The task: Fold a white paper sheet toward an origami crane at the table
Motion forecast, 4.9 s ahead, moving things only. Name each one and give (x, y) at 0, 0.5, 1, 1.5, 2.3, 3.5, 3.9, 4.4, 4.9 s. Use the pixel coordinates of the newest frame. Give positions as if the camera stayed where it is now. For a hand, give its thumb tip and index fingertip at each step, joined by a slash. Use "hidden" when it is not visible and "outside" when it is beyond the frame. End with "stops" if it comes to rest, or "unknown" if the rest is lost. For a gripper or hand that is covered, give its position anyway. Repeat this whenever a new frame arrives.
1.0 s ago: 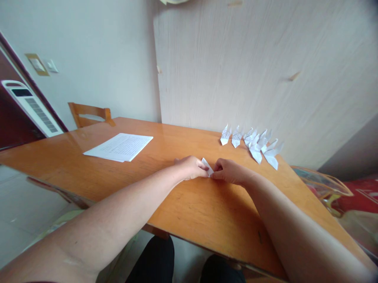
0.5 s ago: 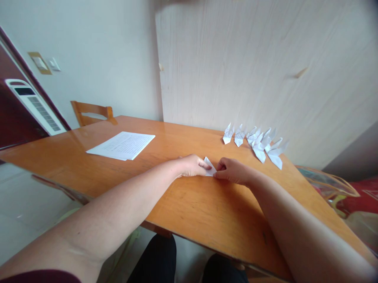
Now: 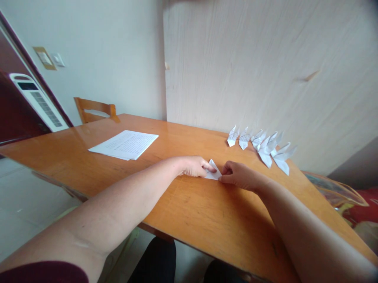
partly folded white origami paper: (214, 172) (212, 172) (212, 172) (211, 172) (211, 171) (219, 165) (217, 158) (215, 166) (211, 179)
left hand: (203, 179)/(216, 173) (201, 179)/(215, 164) (201, 179)/(209, 163) (201, 179)/(211, 165) (200, 170)/(205, 167) (208, 168)/(212, 164) (212, 156)/(211, 157) (214, 158)/(213, 156) (214, 166)/(212, 168)
right hand: (222, 180)/(224, 176) (222, 180)/(224, 177) (222, 180)/(224, 177) (222, 181)/(224, 177) (228, 170)/(229, 175) (225, 164)/(227, 169) (225, 163)/(227, 153) (225, 161)/(225, 169) (218, 168)/(221, 175)

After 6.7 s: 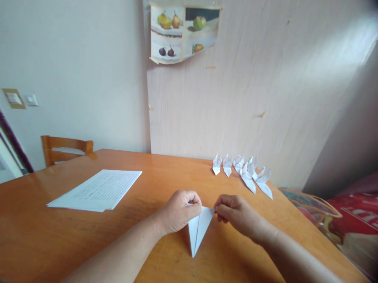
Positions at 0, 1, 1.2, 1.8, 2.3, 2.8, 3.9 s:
partly folded white origami paper: (198, 226) (208, 233) (210, 230) (215, 226) (209, 215) (210, 203) (206, 226)
left hand: (199, 209)/(200, 213) (204, 213)/(202, 214) (203, 210)/(201, 215) (207, 206)/(201, 214) (205, 202)/(201, 211) (202, 202)/(204, 201) (200, 225)/(205, 223)
right hand: (219, 209)/(217, 214) (207, 210)/(211, 217) (209, 209)/(213, 215) (214, 203)/(217, 211) (214, 199)/(217, 207) (218, 192)/(213, 198) (210, 221)/(207, 214)

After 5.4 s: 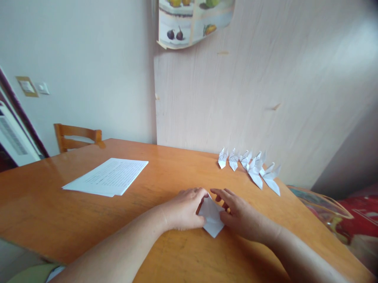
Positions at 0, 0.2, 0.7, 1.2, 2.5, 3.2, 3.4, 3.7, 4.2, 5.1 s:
partly folded white origami paper: (212, 217) (213, 211) (209, 206) (210, 204) (211, 216) (212, 213) (212, 213) (211, 214) (211, 214) (210, 210)
left hand: (204, 220)/(210, 202) (202, 209)/(209, 200) (195, 197)/(201, 195) (202, 197)/(201, 200) (207, 219)/(212, 200) (206, 215)/(205, 208) (211, 227)/(204, 211) (209, 222)/(206, 208) (207, 223)/(208, 212) (203, 210)/(203, 205)
right hand: (226, 213)/(210, 193) (229, 213)/(213, 194) (224, 206)/(221, 207) (225, 209)/(218, 205) (221, 207)/(209, 198) (223, 212)/(216, 210) (223, 215)/(216, 211) (223, 216)/(216, 212) (222, 215)/(217, 214) (219, 206)/(218, 210)

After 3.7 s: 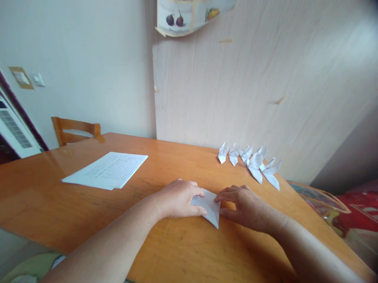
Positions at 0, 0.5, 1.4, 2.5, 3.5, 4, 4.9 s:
left hand: (208, 215)/(205, 202) (206, 216)/(206, 206) (202, 203)/(202, 199) (199, 210)/(202, 201) (199, 209)/(200, 211) (200, 201)/(196, 209) (206, 194)/(203, 194)
right hand: (222, 210)/(215, 206) (220, 209)/(215, 208) (218, 200)/(217, 204) (221, 211)/(215, 212) (220, 214)/(216, 211) (220, 211)/(216, 211) (221, 203)/(225, 210)

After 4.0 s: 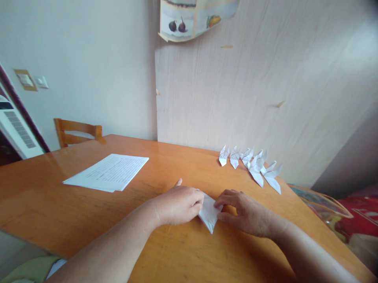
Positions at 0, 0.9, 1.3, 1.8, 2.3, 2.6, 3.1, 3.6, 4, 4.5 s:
left hand: (201, 205)/(198, 213) (208, 197)/(205, 197) (198, 201)/(203, 200) (199, 196)/(201, 198) (201, 198)/(203, 198) (207, 194)/(205, 192) (192, 197)/(198, 198) (199, 199)/(204, 202) (206, 189)/(204, 191) (206, 188)/(205, 190)
right hand: (221, 215)/(218, 214) (222, 207)/(227, 214) (223, 206)/(226, 210) (220, 203)/(224, 208) stops

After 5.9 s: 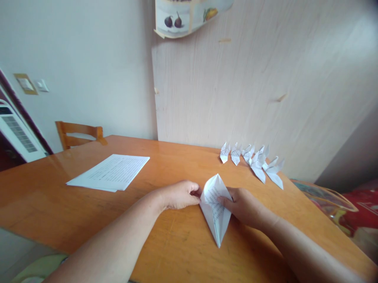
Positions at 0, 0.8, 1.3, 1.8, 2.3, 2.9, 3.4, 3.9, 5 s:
left hand: (202, 204)/(205, 203) (202, 205)/(202, 200) (203, 205)/(203, 201) (204, 205)/(203, 201) (205, 205)/(204, 201) (204, 203)/(203, 201) (205, 203)/(202, 201) (204, 202)/(201, 200) (202, 200)/(203, 195)
right hand: (221, 199)/(221, 204) (221, 200)/(221, 205) (215, 199)/(220, 199) (209, 192)/(217, 191) (212, 187)/(217, 191) (231, 181)/(232, 187) (234, 208)/(232, 211) (229, 206)/(227, 209) (224, 203)/(226, 201)

